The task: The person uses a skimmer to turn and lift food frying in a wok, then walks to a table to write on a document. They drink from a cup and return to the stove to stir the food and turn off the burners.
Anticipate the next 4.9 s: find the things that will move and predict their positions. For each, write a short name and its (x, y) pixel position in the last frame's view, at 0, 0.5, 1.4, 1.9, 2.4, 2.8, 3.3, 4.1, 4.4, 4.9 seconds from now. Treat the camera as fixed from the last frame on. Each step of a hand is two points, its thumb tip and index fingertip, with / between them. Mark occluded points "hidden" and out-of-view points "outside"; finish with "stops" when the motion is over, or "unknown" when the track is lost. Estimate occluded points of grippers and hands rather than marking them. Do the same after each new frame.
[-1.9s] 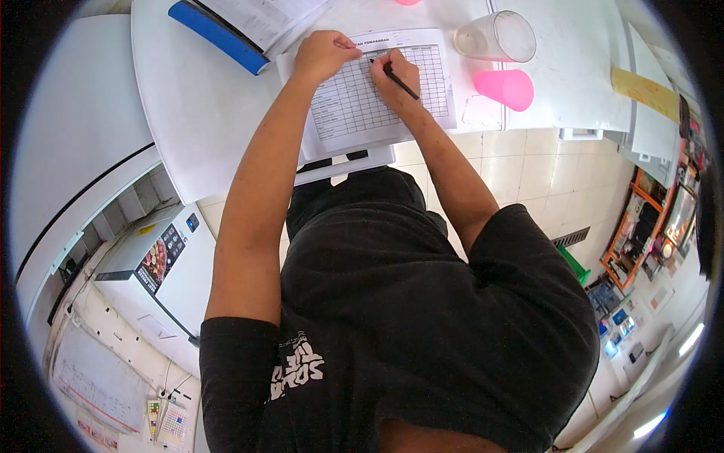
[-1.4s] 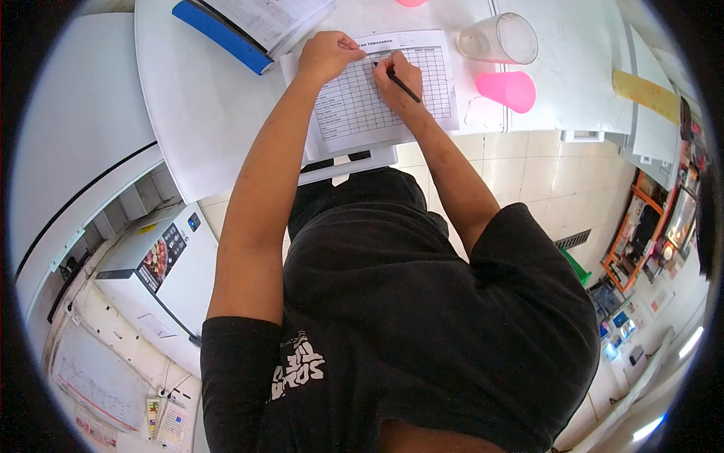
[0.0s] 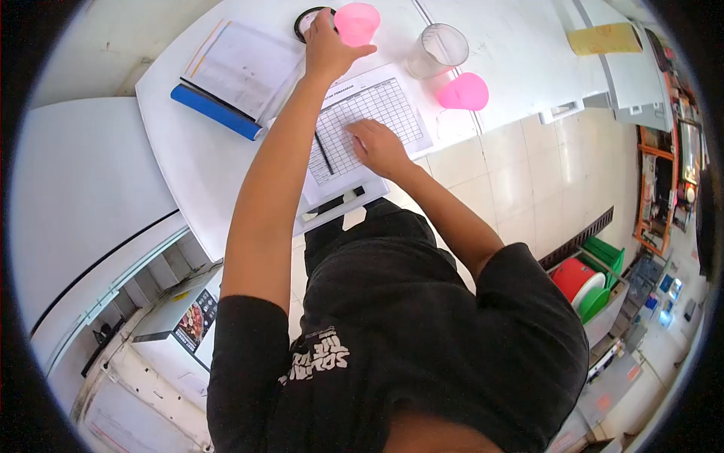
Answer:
pink plastic cup: (355, 25) (391, 48) outside outside outside outside outside (602, 406) outside outside
left hand: (369, 46)/(329, 13) (381, 63)/(318, 16) unknown
right hand: (357, 140)/(348, 130) (443, 217)/(445, 217) (430, 198)/(432, 199) (436, 206)/(438, 209) (439, 206)/(438, 203) (435, 199)/(438, 203) (436, 203)/(439, 203) (438, 210)/(439, 210) (437, 202)/(438, 203) (436, 202)/(438, 203)

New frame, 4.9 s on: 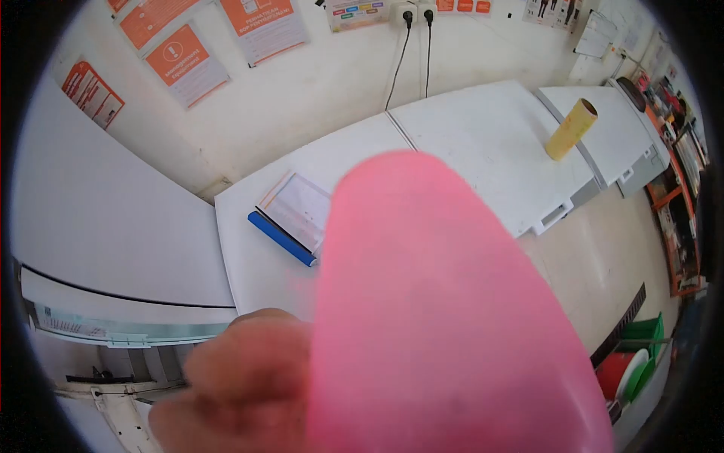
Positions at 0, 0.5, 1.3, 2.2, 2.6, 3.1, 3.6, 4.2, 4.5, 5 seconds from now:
pink plastic cup: (441, 311) (362, 192) (514, 241) hidden hidden hidden hidden hidden hidden hidden
left hand: (457, 414)/outside (377, 205)/(347, 173) (553, 196)/(546, 191) (596, 248)/(593, 244) (661, 248)/(657, 246) (636, 232)/(635, 231) (682, 234)/(681, 233) (682, 265)/(681, 263) (684, 282)/(684, 281) unknown
right hand: (455, 327)/(457, 328) (452, 360)/(452, 362) (477, 415)/(474, 417) (581, 365)/(578, 368) (620, 330)/(618, 332) (676, 285)/(674, 289) (663, 299)/(661, 300) (684, 317)/(683, 318) (676, 331)/(674, 331) (675, 330)/(674, 328)

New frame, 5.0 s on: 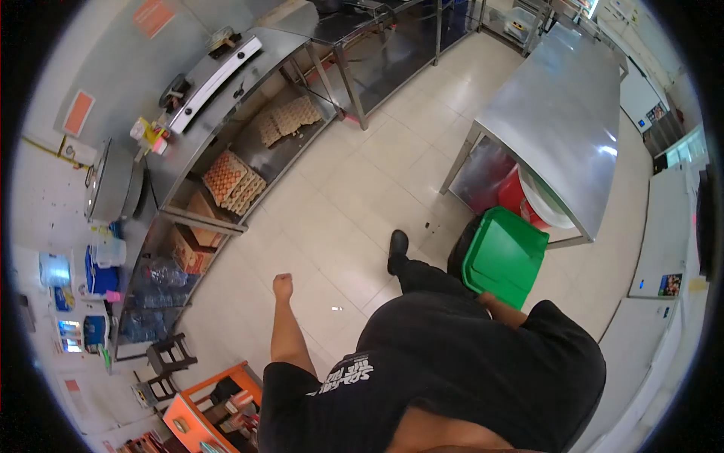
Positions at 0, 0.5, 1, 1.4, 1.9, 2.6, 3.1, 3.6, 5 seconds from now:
left hand: (288, 275)/(290, 276) (314, 207)/(312, 213) (355, 96)/(351, 99) (406, 32)/(404, 36) outside/(430, 2) outside outside outside (461, 33)/(461, 35)
right hand: (475, 299)/(479, 301) (431, 127)/(434, 132) (445, 86)/(445, 91) (470, 76)/(469, 76) outside outside outside outside outside

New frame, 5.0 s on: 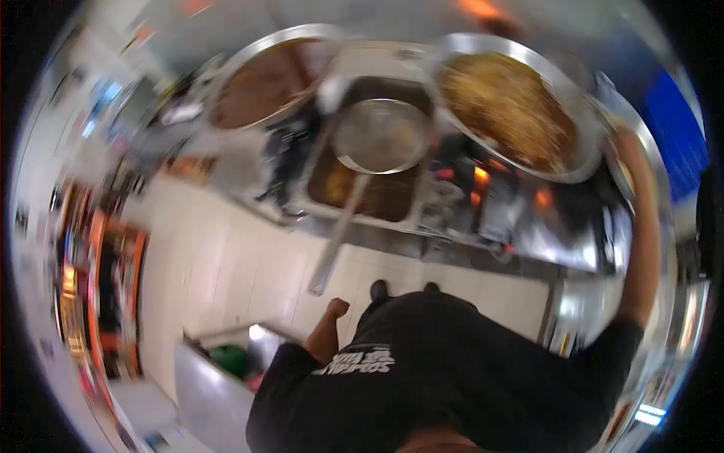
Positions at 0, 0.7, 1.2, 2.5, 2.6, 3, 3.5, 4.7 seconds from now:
small wire skimmer: (575, 111) (571, 117) (559, 138) (540, 130) (538, 130) (555, 121) (557, 113) hidden
left hand: (347, 311)/(345, 311) (364, 309)/(360, 313) (358, 320)/(353, 323) (350, 301)/(351, 303) (349, 300)/(349, 302) (353, 286)/(352, 287) (350, 295)/(347, 298) (355, 294)/(353, 294)
right hand: (625, 156)/(624, 146) (622, 145)/(619, 140) (621, 151)/(622, 159) (603, 174)/(604, 182) (608, 174)/(610, 185) (621, 156)/(620, 162) (613, 142)/(616, 140) (608, 132)/(606, 127)

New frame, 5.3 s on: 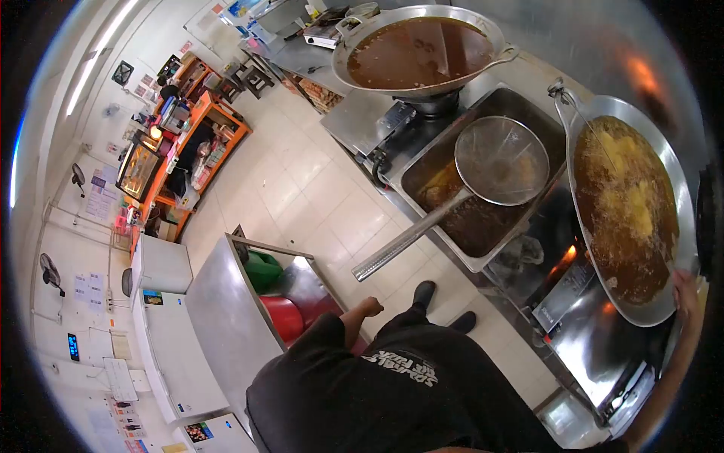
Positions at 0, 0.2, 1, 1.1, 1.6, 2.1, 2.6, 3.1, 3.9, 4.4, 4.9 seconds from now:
small wire skimmer: hidden hidden (646, 202) (649, 205) (679, 256) (683, 264) (688, 254) (679, 249) (666, 243) (679, 250) (686, 254)
left hand: (383, 308)/(377, 309) (385, 306)/(387, 305) (397, 303)/(392, 300) (397, 303)/(392, 300) (391, 299)/(394, 299) (395, 296)/(395, 296) (392, 299)/(393, 299) (400, 293)/(396, 291) (395, 296)/(391, 295) (401, 290)/(397, 289) (399, 290)/(395, 289)
right hand: (678, 272)/(675, 280) (675, 269)/(674, 276) (673, 267)/(670, 272) (675, 275)/(672, 278) (678, 326)/(674, 341) (671, 325)/(673, 329) (673, 321)/(674, 323) (681, 298)/(679, 301) (674, 319)/(671, 330) (674, 338)/(674, 342) (674, 340)/(678, 340)

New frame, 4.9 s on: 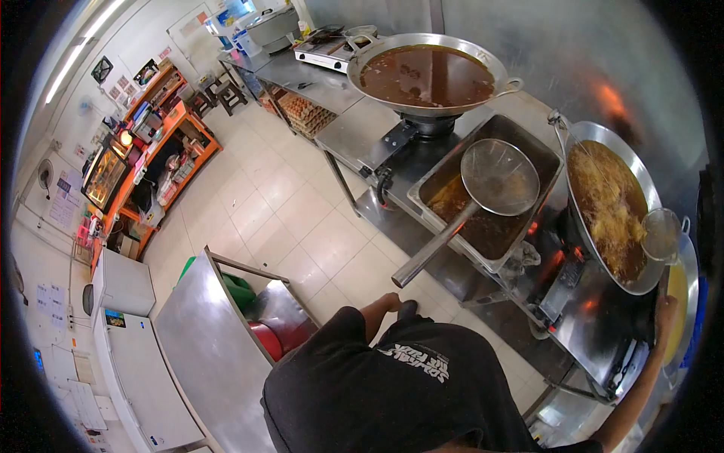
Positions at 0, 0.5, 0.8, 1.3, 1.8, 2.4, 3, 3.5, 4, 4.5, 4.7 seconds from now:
small wire skimmer: (661, 234) (662, 226) (663, 218) (673, 214) (643, 213) (559, 108) (515, 160) (514, 139) (483, 177) (659, 214) (669, 236)
large mesh strainer with thick steel handle: (500, 177) (500, 177) (500, 177) (500, 177) (498, 178) (465, 182) (462, 182) (466, 177) (492, 174) (505, 180) (507, 181)
left hand: (401, 305)/(396, 305) (398, 301)/(396, 300) (407, 280)/(413, 276) (449, 235)/(451, 246) (441, 248)/(444, 244) (362, 254)/(373, 248) (365, 259)/(374, 251) (389, 258)/(388, 252) (432, 248)/(439, 242) (445, 233)/(454, 247) (427, 255)/(429, 264)
right hand: (664, 299)/(667, 299) (665, 299)/(661, 304) (660, 296)/(658, 298) (659, 283)/(655, 293) (644, 273)/(641, 280) (576, 206)/(579, 204) (530, 250)/(537, 237) (519, 251)/(528, 238) (510, 268)/(505, 273) (665, 288)/(669, 286) (673, 285)/(676, 294)

